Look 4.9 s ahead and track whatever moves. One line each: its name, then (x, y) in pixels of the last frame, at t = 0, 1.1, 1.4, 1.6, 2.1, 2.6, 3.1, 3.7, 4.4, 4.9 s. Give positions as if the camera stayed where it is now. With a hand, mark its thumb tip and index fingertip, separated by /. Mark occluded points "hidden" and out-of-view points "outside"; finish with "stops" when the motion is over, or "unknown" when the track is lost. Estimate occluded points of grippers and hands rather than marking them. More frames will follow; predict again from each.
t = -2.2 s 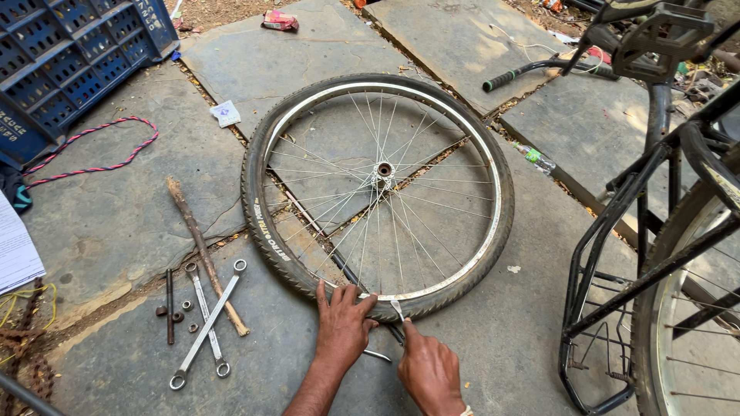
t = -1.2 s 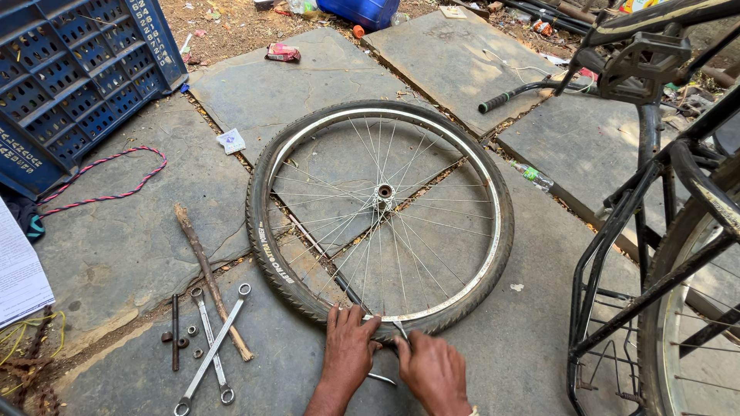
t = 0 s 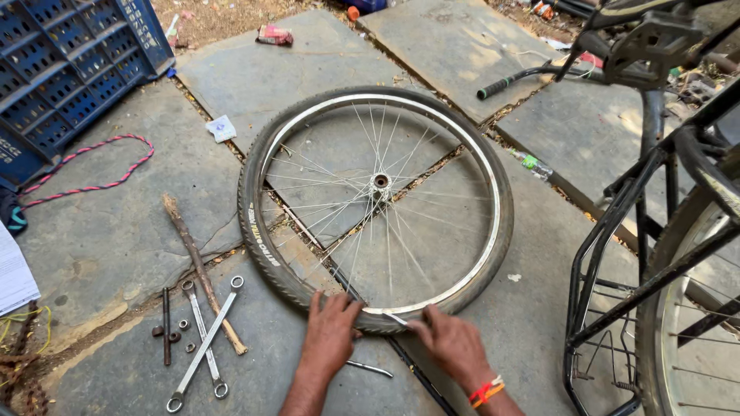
metal tire lever: (406, 324) (402, 333) (401, 334) (398, 333) (399, 315) (419, 297) (415, 318) (426, 343) (408, 333) hidden
left hand: (358, 334)/(362, 300) (374, 341)/(368, 311) (374, 342)/(369, 313) (372, 342)/(368, 315) (368, 339)/(369, 314) (366, 339)/(365, 311) (362, 341)/(363, 307) (374, 338)/(371, 309) (383, 329)/(363, 309) (382, 329)/(364, 309)
right hand: (414, 322)/(429, 317) (415, 358)/(406, 334) (415, 357)/(401, 333) (410, 362)/(400, 334) (395, 269)/(408, 288) (417, 239)/(428, 256) (424, 329)/(433, 325) (445, 365)/(438, 346) (421, 364)/(418, 341) (407, 272)/(417, 285)

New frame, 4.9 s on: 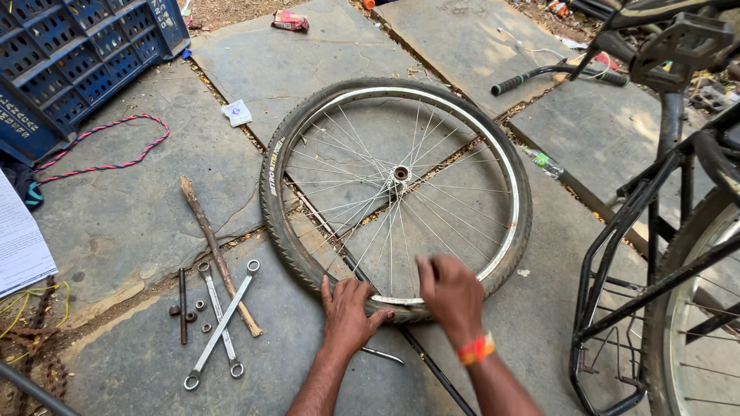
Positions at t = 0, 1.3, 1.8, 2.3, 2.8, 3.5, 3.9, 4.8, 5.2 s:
metal tire lever: hidden (456, 342) (430, 326) (415, 325) (411, 320) (406, 311) (416, 286) (478, 325) (423, 338)
left hand: (392, 314)/(373, 294) (364, 316)/(381, 301) (377, 323)/(388, 307) (377, 322)/(383, 310) (377, 324)/(384, 313) (377, 322)/(384, 312) (379, 325)/(383, 310) (376, 320)/(377, 289) (385, 326)/(389, 314)
right hand: (421, 259)/(430, 273) (457, 335)/(446, 341) (438, 349)/(434, 319) (434, 356)/(418, 324) (425, 351)/(414, 322) (405, 315)/(408, 313) (411, 211)/(420, 230) (489, 341)/(481, 337) (433, 360)/(433, 349)

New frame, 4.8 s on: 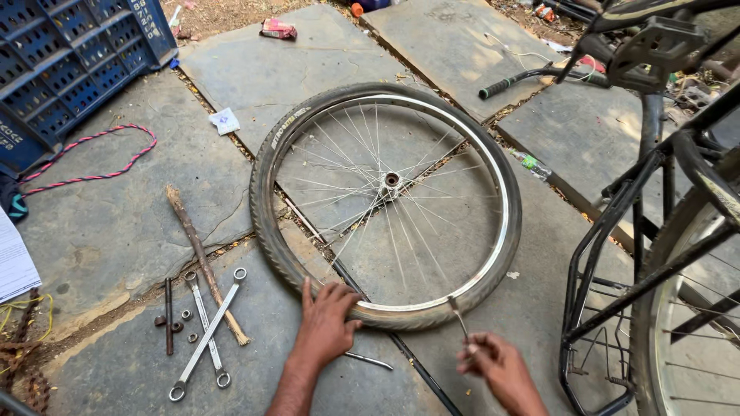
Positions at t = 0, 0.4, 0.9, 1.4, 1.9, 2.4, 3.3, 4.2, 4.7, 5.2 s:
metal tire lever: (462, 327) (408, 342) (400, 336) (398, 327) (400, 293) (411, 294) (419, 340) (406, 327) (411, 305) (415, 284)
left hand: (361, 325)/(361, 294) (369, 331)/(373, 319) (367, 333)/(373, 320) (367, 331)/(372, 319) (379, 332)/(367, 297) (379, 324)/(367, 300) (369, 328)/(380, 318) (367, 329)/(379, 321) (367, 328)/(378, 300) (386, 337)/(376, 295)
right hand: (473, 343)/(466, 340) (418, 364)/(418, 353) (412, 362)/(408, 358) (402, 334)/(408, 343) (397, 224)/(403, 238) (414, 262)/(434, 270) (431, 357)/(431, 357) (416, 352)/(416, 352) (399, 256)/(410, 265) (417, 214)/(422, 229)

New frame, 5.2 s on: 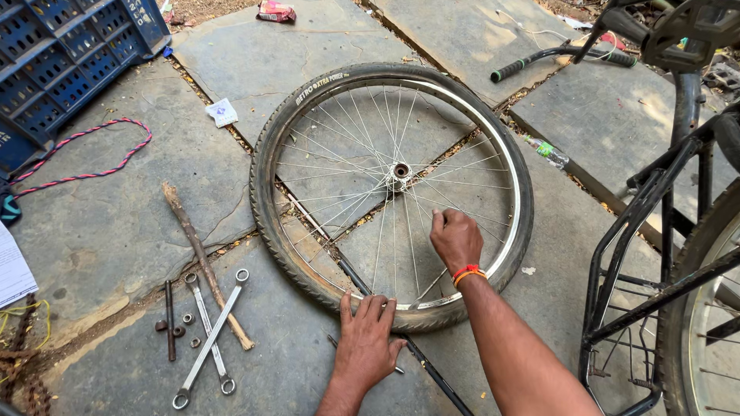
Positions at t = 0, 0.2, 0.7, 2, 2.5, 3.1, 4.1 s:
metal tire lever: (434, 284) (433, 294) (463, 322) (418, 326) (418, 327) (414, 320) (428, 292)
left hand: (404, 342)/(392, 298) (405, 333)/(391, 298) (371, 329)/(370, 294) (382, 334)/(388, 307) stops
right hand: (436, 210)/(440, 226) (432, 241)/(445, 253) (475, 326)/(474, 347) (436, 355)/(428, 333) (432, 352)/(425, 334) (428, 348)/(424, 341) (428, 260)/(453, 270)

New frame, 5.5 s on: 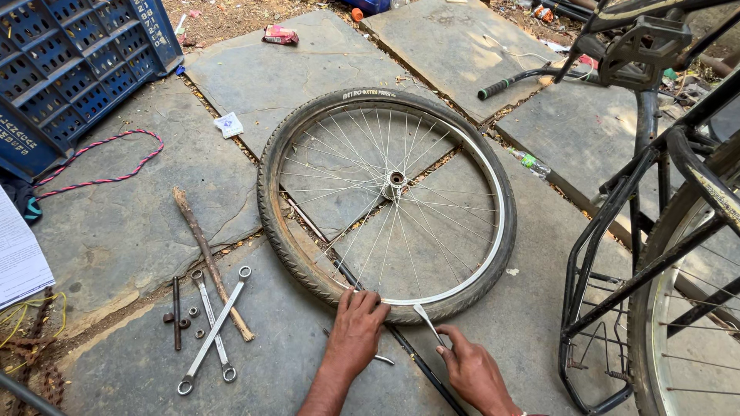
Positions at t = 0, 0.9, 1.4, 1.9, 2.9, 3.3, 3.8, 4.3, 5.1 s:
metal tire lever: (431, 328) (413, 321) (409, 321) (407, 311) (427, 302) (469, 293) (431, 328) (425, 322) (424, 320)
left hand: (379, 324)/(386, 310) (372, 321)/(382, 313) (372, 323)/(383, 313) (372, 323)/(384, 312) (392, 328)/(380, 295) (377, 326)/(374, 297) (392, 333)/(393, 311) (386, 328)/(391, 312) (387, 327)/(393, 313)
right hand: (439, 349)/(440, 328) (430, 345)/(426, 336) (421, 348)/(422, 338) (414, 324)/(418, 329) (429, 308)/(446, 305) (463, 309)/(463, 310) (443, 345)/(440, 331) (437, 346)/(430, 327) (441, 343)/(430, 331)

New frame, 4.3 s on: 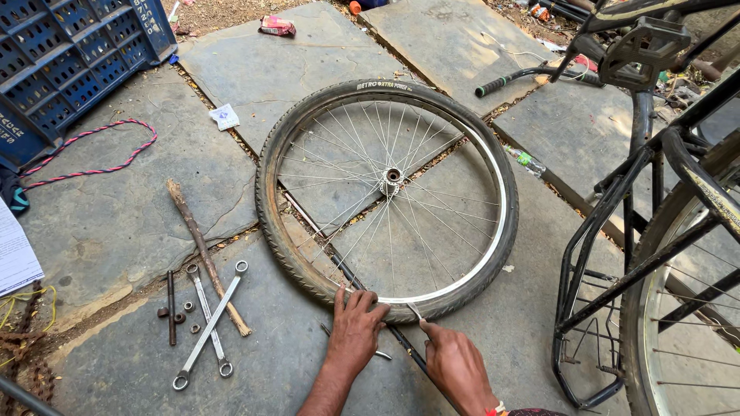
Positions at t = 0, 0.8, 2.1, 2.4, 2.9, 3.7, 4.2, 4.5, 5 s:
metal tire lever: (420, 318) (419, 315) (441, 284) (429, 320) (439, 324) (421, 317) (421, 291) (421, 276) (439, 300)
left hand: (380, 324)/(386, 308) (381, 323)/(388, 309) (391, 321)/(378, 293) (385, 322)/(378, 291) (395, 323)/(383, 288) (393, 318)/(379, 299) (392, 315)/(379, 296) (388, 314)/(377, 295) (376, 312)/(370, 291)
right hand: (432, 341)/(424, 323) (435, 338)/(425, 327) (441, 281)/(458, 288) (440, 332)/(451, 349) (447, 345)/(447, 326) (432, 338)/(429, 324) (420, 253)/(425, 267) (408, 204)/(418, 224) (432, 299)/(455, 301)

